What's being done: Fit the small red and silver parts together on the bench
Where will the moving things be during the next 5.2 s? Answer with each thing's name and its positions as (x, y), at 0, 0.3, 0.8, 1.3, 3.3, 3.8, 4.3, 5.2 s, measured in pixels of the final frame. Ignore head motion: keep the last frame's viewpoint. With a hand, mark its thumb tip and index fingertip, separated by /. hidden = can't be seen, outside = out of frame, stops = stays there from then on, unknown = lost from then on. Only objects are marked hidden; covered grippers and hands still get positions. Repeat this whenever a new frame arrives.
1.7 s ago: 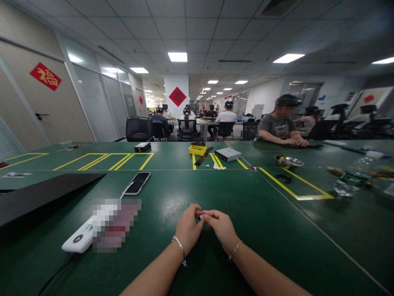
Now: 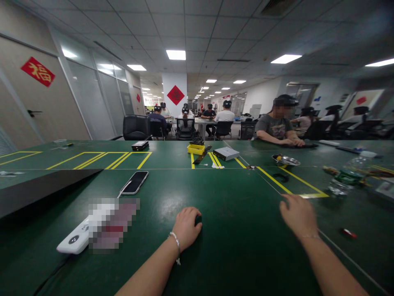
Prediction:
small orange-red plastic cap: (353, 236) (353, 236) hidden hidden hidden hidden (205, 214) (208, 218)
small silver and dark red part: (347, 233) (347, 233) hidden hidden (197, 211) (198, 213) (200, 211) (202, 218)
left hand: (199, 224)/(201, 217) (203, 230)/(206, 212) (205, 231)/(209, 219) (205, 232)/(208, 219) (201, 215)/(201, 209) (203, 217)/(201, 211) (202, 212)/(203, 213) (204, 223)/(203, 216)
right hand: (283, 204)/(283, 198) (215, 231)/(209, 217) unknown

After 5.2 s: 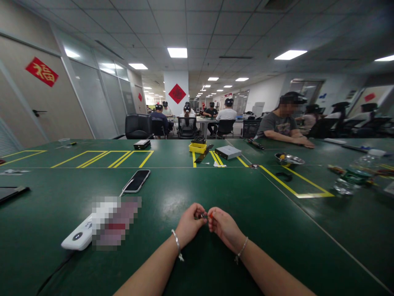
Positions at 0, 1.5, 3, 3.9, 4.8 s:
small silver and dark red part: (204, 216) (201, 212) (202, 207) (203, 210) (205, 214)
left hand: (205, 222)/(205, 215) (200, 207)/(202, 208) (201, 210)/(200, 201) (201, 209)/(205, 205) (206, 218)/(207, 214)

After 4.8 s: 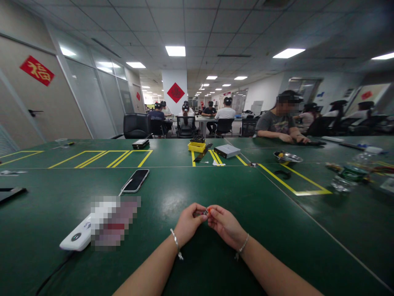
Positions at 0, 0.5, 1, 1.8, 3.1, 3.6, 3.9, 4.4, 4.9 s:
left hand: (206, 217)/(207, 212) (208, 221)/(202, 215) (207, 215)/(205, 209) (206, 218)/(204, 213) (207, 221)/(201, 216) (206, 220)/(199, 216) (206, 219)/(201, 215) (203, 214)/(205, 205) (200, 211)/(203, 206)

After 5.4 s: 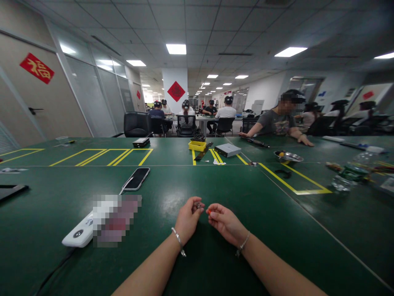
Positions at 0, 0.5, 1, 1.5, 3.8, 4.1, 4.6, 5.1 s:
small orange-red plastic cap: (209, 212) (209, 213) (209, 210) hidden (342, 230) (342, 230) hidden hidden
small silver and dark red part: (201, 206) (198, 203) (204, 211) (203, 215) (328, 219) (328, 219) hidden hidden
left hand: (202, 209)/(201, 201) (199, 206)/(200, 200) (205, 215)/(207, 211) (205, 215)/(206, 216) (204, 219)/(204, 209) (207, 223)/(207, 207) stops
right hand: (211, 215)/(211, 209) (212, 210)/(211, 209) (211, 210)/(211, 208) (207, 212)/(206, 213) (272, 194)/(274, 187) (216, 218)/(211, 204) (319, 209)/(326, 202) (323, 222)/(326, 219)

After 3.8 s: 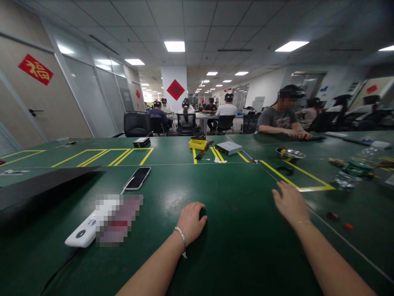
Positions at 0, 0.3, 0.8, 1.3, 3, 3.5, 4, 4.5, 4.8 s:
small orange-red plastic cap: (348, 227) (348, 227) hidden hidden hidden hidden hidden (213, 210) (211, 209)
small silver and dark red part: (333, 216) (333, 216) hidden hidden hidden (206, 213) (204, 212) (204, 208) (204, 207)
left hand: (206, 217)/(206, 208) (209, 222)/(209, 206) (210, 223)/(211, 209) (210, 223)/(210, 209) (210, 211)/(211, 222) (209, 218)/(209, 213) (207, 217)/(208, 206) (203, 204)/(207, 204) (206, 211)/(207, 206)
right hand: (275, 192)/(277, 184) (218, 216)/(213, 203) (323, 205)/(331, 199) (327, 219)/(330, 215) (318, 214)/(318, 214) (275, 197)/(271, 197) (214, 212)/(215, 209) (213, 203)/(211, 210) (211, 210)/(211, 205)

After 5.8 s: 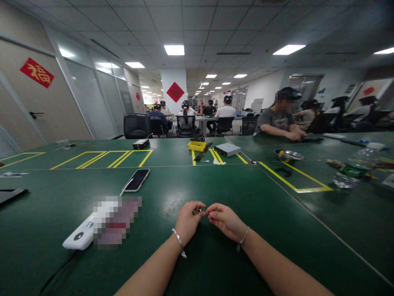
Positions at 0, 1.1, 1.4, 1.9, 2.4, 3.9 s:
right hand: (210, 215)/(210, 212) (211, 213)/(210, 208) (213, 206)/(210, 208) (211, 213)/(211, 210) (212, 209)/(210, 209) (206, 210)/(203, 210)

